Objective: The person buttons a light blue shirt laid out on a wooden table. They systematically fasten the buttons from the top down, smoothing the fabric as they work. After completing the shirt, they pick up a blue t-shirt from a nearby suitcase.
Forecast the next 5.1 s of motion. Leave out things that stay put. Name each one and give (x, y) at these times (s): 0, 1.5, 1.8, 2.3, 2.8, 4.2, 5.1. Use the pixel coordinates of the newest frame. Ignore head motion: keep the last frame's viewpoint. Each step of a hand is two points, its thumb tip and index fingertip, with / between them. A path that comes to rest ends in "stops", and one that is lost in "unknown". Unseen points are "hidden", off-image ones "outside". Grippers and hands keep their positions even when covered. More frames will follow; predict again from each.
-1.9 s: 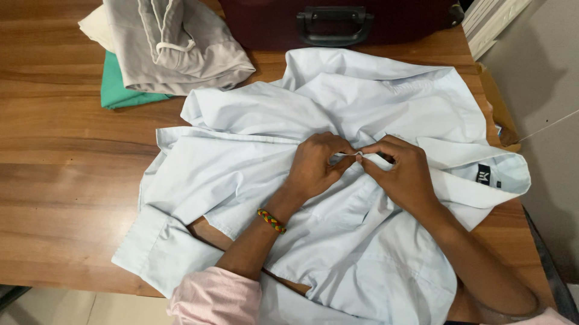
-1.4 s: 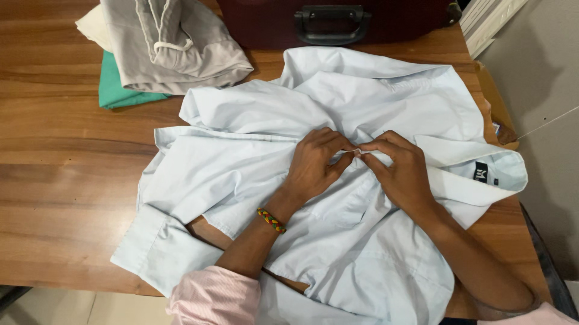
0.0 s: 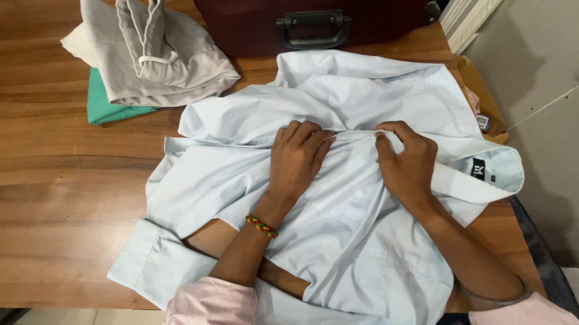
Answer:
left hand: (332, 141)/(329, 136) (338, 155)/(342, 147) (339, 154)/(342, 148) (342, 155)/(344, 149) (340, 155)/(342, 149) (332, 142)/(329, 139) (336, 163)/(333, 153)
right hand: (381, 135)/(379, 128) (355, 152)/(355, 145) (351, 157)/(354, 146) (353, 155)/(359, 145) (345, 160)/(352, 147) (390, 128)/(391, 121) (350, 161)/(349, 151)

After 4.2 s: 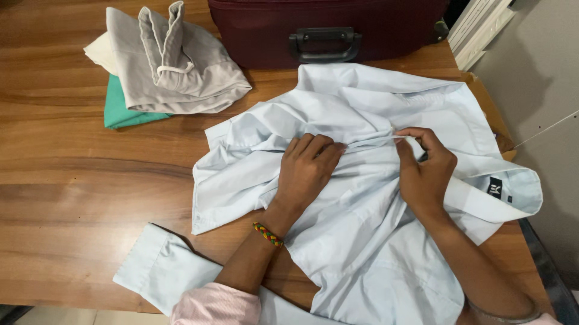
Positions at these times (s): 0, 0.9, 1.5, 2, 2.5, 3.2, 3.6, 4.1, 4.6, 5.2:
light blue button-up shirt: (362, 181) (359, 192) (358, 193) (360, 192) (359, 191) (363, 185) (362, 188) (361, 197) stops
left hand: (341, 152)/(339, 149) (345, 172)/(342, 163) (348, 171)/(345, 161) (346, 171)/(348, 159) (345, 169)/(349, 162) (338, 148)/(337, 140) (332, 155)/(337, 145) (349, 169)/(353, 159) (344, 166)/(354, 153) (352, 162)/(350, 151)
right hand: (399, 140)/(399, 133) (359, 171)/(357, 161) (358, 173)/(358, 161) (357, 168)/(360, 158) (360, 167)/(358, 158) (393, 141)/(399, 139) (399, 152)/(390, 145) (360, 170)/(359, 152) (363, 161)/(363, 155) (372, 157)/(373, 154)

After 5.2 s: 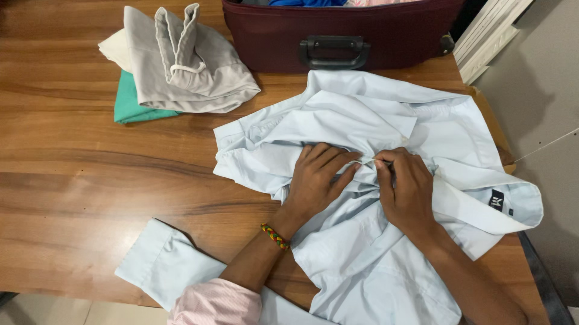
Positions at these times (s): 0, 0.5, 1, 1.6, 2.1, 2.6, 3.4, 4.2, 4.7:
left hand: (357, 166)/(356, 155) (352, 168)/(356, 159) (348, 167)/(358, 158) (355, 172)/(356, 161) (356, 175)/(358, 164) (356, 169)/(355, 163) (358, 174)/(358, 168) (308, 140)/(303, 129) (330, 155)/(330, 144)
right hand: (378, 162)/(378, 159) (366, 171)/(369, 161) (365, 174)/(364, 164) (372, 169)/(373, 161) (367, 175)/(372, 166) (365, 170)/(369, 163) (372, 168)/(378, 165) (400, 164)/(399, 162) (377, 169)/(383, 156)

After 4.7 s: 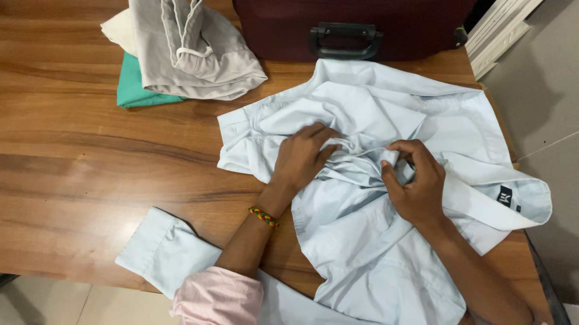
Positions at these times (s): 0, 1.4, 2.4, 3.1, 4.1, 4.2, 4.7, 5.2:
light blue button-up shirt: (366, 185) (334, 176) (348, 195) (348, 211) (348, 195) (347, 195) (347, 204) (355, 193)
left hand: (337, 146)/(338, 135) (287, 118)/(273, 111) (358, 184)/(328, 175) (351, 205)/(343, 181) (342, 184)/(347, 177) (340, 186)/(347, 177) (348, 199)/(350, 173) (353, 189)/(356, 144)
right hand: (385, 163)/(392, 149) (376, 168)/(386, 159) (377, 162)/(386, 148) (378, 162)/(386, 149) (378, 163)/(384, 151) (379, 164)/(385, 151) (378, 165)/(384, 151) (378, 168)/(388, 145)

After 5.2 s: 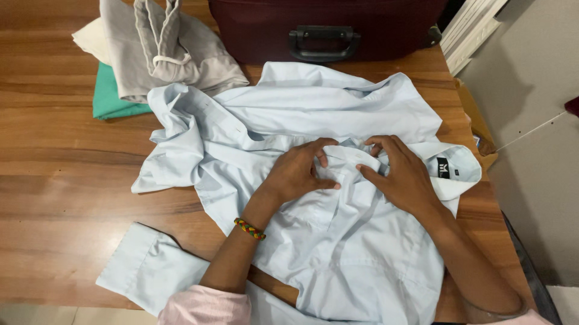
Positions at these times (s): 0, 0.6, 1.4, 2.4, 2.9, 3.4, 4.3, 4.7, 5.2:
light blue button-up shirt: (339, 194) (339, 191) (337, 192) (324, 189) (339, 168) (404, 125) (396, 107) (429, 89) (164, 23)
left hand: (337, 190)/(337, 145) (339, 171)/(331, 146) (333, 166)/(327, 149) (298, 143)/(287, 137) (363, 191)/(323, 109) (336, 104)/(304, 72) (364, 76)/(301, 4) (418, 207)/(369, 72) outside
right hand: (361, 168)/(369, 144) (354, 171)/(361, 152) (353, 171)/(361, 156) (358, 186)/(373, 149) (372, 125)/(386, 116) (344, 111)/(367, 76) (380, 114)/(408, 59) (408, 112)/(434, 51) (357, 134)/outside

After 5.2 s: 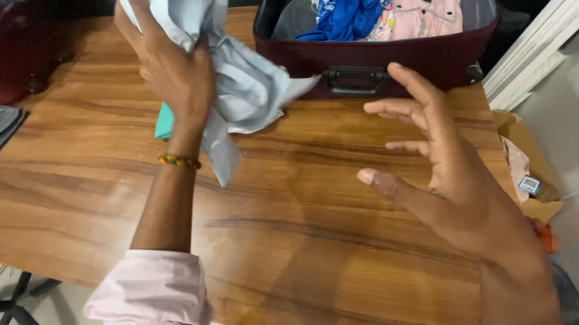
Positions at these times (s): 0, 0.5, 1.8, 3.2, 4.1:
light blue button-up shirt: (231, 81) (206, 77) stops
royal blue printed t-shirt: (346, 20) (346, 20) (358, 139) (326, 203) (361, 179)
left hand: (202, 55)/outside (285, 119)/(261, 80) (337, 260)/(343, 240) (320, 144)/(319, 130) (370, 148)/(367, 100)
right hand: (362, 177)/(397, 70) (411, 202)/(403, 158) (406, 181)/(418, 125) (367, 166)/(367, 150) (429, 132)/(431, 123)

